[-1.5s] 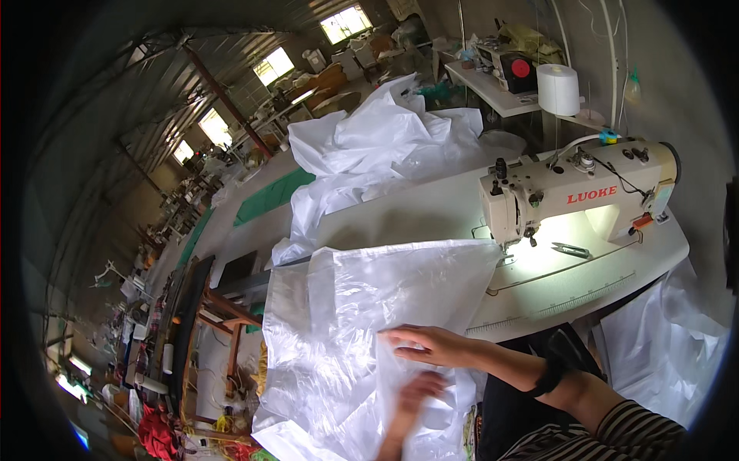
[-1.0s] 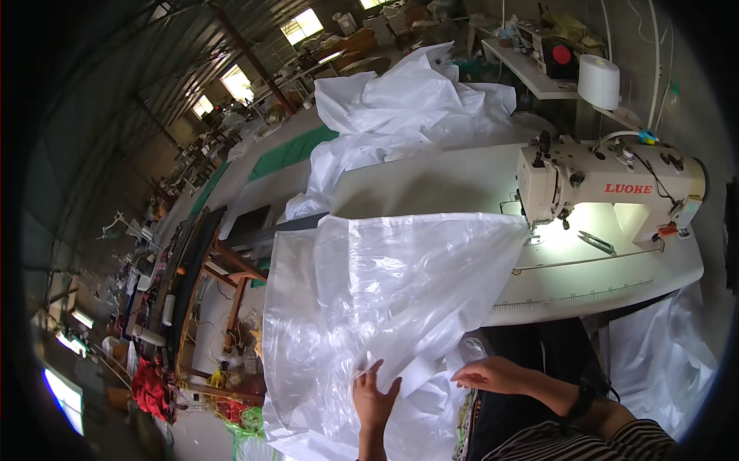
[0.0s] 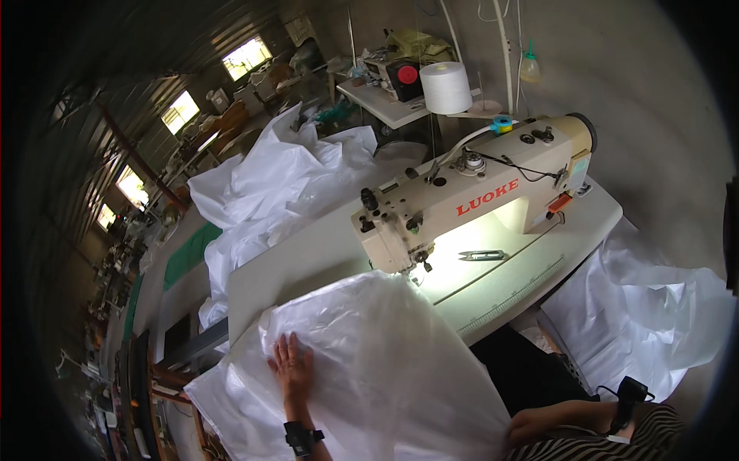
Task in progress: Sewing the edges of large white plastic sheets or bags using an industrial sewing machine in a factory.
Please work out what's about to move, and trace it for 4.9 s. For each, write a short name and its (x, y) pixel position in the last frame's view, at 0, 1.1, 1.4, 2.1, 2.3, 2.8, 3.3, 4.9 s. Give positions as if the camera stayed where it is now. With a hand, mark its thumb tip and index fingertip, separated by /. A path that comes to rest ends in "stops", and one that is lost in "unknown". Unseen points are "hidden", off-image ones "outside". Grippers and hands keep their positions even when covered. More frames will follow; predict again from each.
large glossy white plastic bag: (352, 375) (357, 379) (359, 379) (362, 380) (359, 380) (350, 373) (346, 359) (382, 388)
left hand: (309, 355)/(291, 338) (414, 415)/(410, 404) (426, 425)/(417, 419) (496, 419)/(494, 416) (402, 395)/(381, 381) (353, 332)/(332, 313) (328, 323)/(311, 304) (519, 425)/(519, 417)
right hand: (510, 443)/(509, 449) (486, 413)/(482, 399) (485, 405)/(480, 381) (471, 388)/(468, 355) (479, 389)/(465, 360) (449, 352)/(437, 325) (460, 389)/(461, 360) (517, 405)/(509, 388)

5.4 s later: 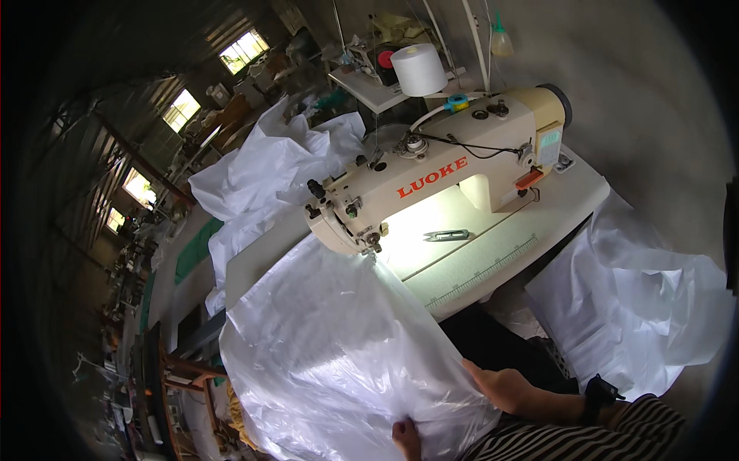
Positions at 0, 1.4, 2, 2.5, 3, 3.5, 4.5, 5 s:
large glossy white plastic bag: (341, 357) (312, 334) (316, 334) (324, 343) (317, 351) (315, 340) (282, 300) (290, 308)
left hand: (409, 420)/(411, 421) (326, 384)/(326, 389) (304, 340)/(287, 330) (326, 367)/(324, 360) (458, 412)/(455, 409) (452, 411)/(450, 407) (321, 275)/(303, 266) (381, 318)/(377, 301)
right hand: (481, 387)/(468, 361) (430, 361)/(426, 355) (449, 439)/(434, 436) (473, 400)/(466, 394) (452, 415)/(447, 414) (450, 387)/(435, 379) (400, 309)/(387, 304) (406, 317)/(399, 312)

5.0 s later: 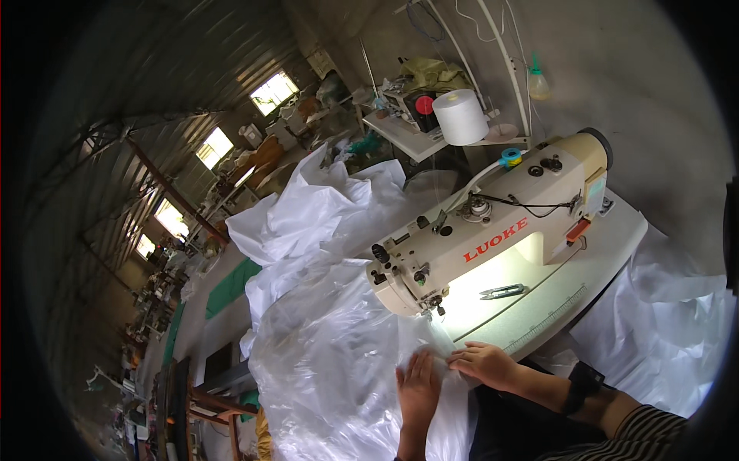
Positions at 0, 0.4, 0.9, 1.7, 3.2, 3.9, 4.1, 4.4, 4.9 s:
large glossy white plastic bag: (341, 363) (335, 363) (331, 364) (330, 383) (327, 430) outside outside outside hidden
metal thread snips: (502, 293) (502, 293) (502, 293) (469, 325) (480, 329) stops
left hand: (434, 372)/(431, 356) (422, 344)/(416, 331) (418, 330)/(397, 319) (408, 360)/(379, 344) outside unknown
right hand: (460, 371)/(454, 367) (435, 357)/(430, 349) (425, 361)/(420, 343) (469, 330)/(470, 322) (417, 389)/(402, 388) outside/(309, 455) outside outside outside

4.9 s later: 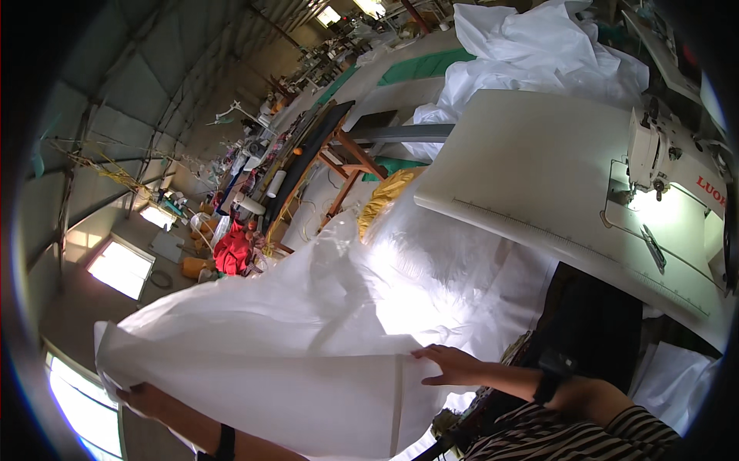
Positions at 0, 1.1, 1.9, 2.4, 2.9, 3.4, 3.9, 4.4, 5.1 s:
large glossy white plastic bag: (289, 357) (285, 353) (322, 351) (409, 186) (454, 233) (468, 258) (398, 258) (341, 270) (490, 191)
left hand: (112, 365)/(109, 353) (120, 371)/(119, 357) (123, 344)/(121, 336) (453, 221)/(460, 184) (492, 174)/(493, 159) (392, 198)/(393, 191) (257, 259)/(255, 249) (226, 235)/(225, 229) (334, 119)/(331, 110)
right hand: (424, 390)/(412, 364) (394, 365)/(384, 347) (437, 424)/(425, 413) (481, 94)/(467, 102) (581, 321)/(579, 316) (549, 309)/(566, 280) (496, 282)/(504, 248) (459, 336)/(460, 296) (596, 135)/(596, 129)

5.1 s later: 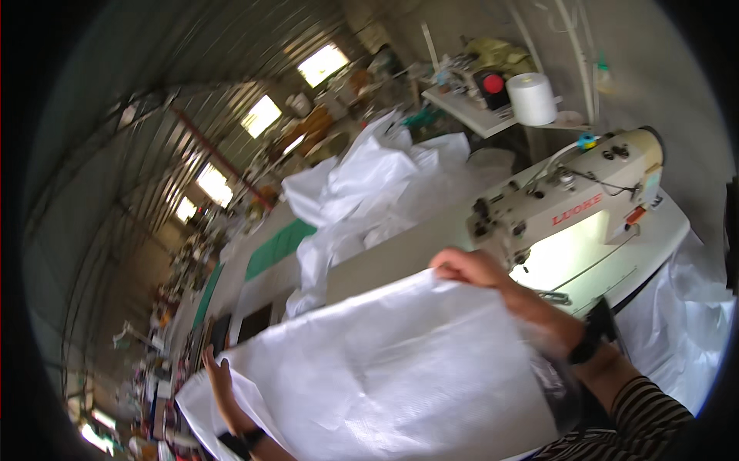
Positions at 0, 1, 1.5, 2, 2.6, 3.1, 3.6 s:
large glossy white plastic bag: (381, 375) (450, 367) hidden hidden hidden (295, 410) (340, 422)
white woven plastic panel: (676, 328) (676, 328) (676, 328) hidden (680, 105) (452, 300) (438, 280)
left hand: (220, 359)/(213, 349) (442, 299)/(439, 294) (440, 304)/(430, 299) (443, 282)/(438, 277) (465, 214)/(461, 202) (352, 378)/(350, 372) (383, 362)/(381, 355)
right hand: (442, 279)/(439, 273) (532, 422)/(526, 416) (710, 317)/(714, 303) unknown

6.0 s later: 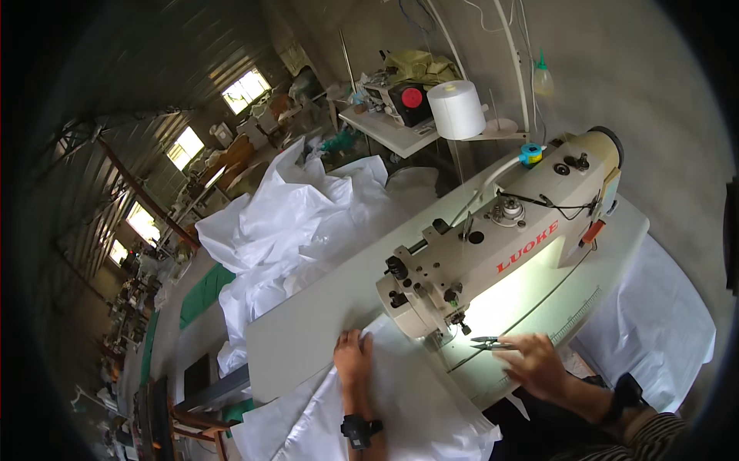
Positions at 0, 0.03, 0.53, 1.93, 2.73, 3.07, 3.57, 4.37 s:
large glossy white plastic bag: (268, 429) (268, 429) (268, 429) (275, 441) (321, 448) (320, 447) (333, 452) (342, 447)
white woven plastic panel: (398, 403) (400, 405) (401, 416) (416, 424) (464, 434) (468, 435) (477, 440) (478, 446)
metal thread snips: (494, 343) (494, 343) (507, 328) stops
left hand: (367, 337)/(359, 335) (368, 337)/(360, 335) (337, 356)/(336, 359) (393, 346)/(387, 348) (436, 348)/(433, 344) (448, 351)/(439, 342) (466, 364)/(460, 355) (482, 353)/(469, 350)
right hand: (506, 381)/(499, 371) (506, 364)/(499, 355) (434, 444)/(432, 425) (485, 456)/(481, 453) (502, 411)/(501, 404) (503, 396)/(503, 369) (516, 426)/(511, 413) (510, 408)/(498, 389)

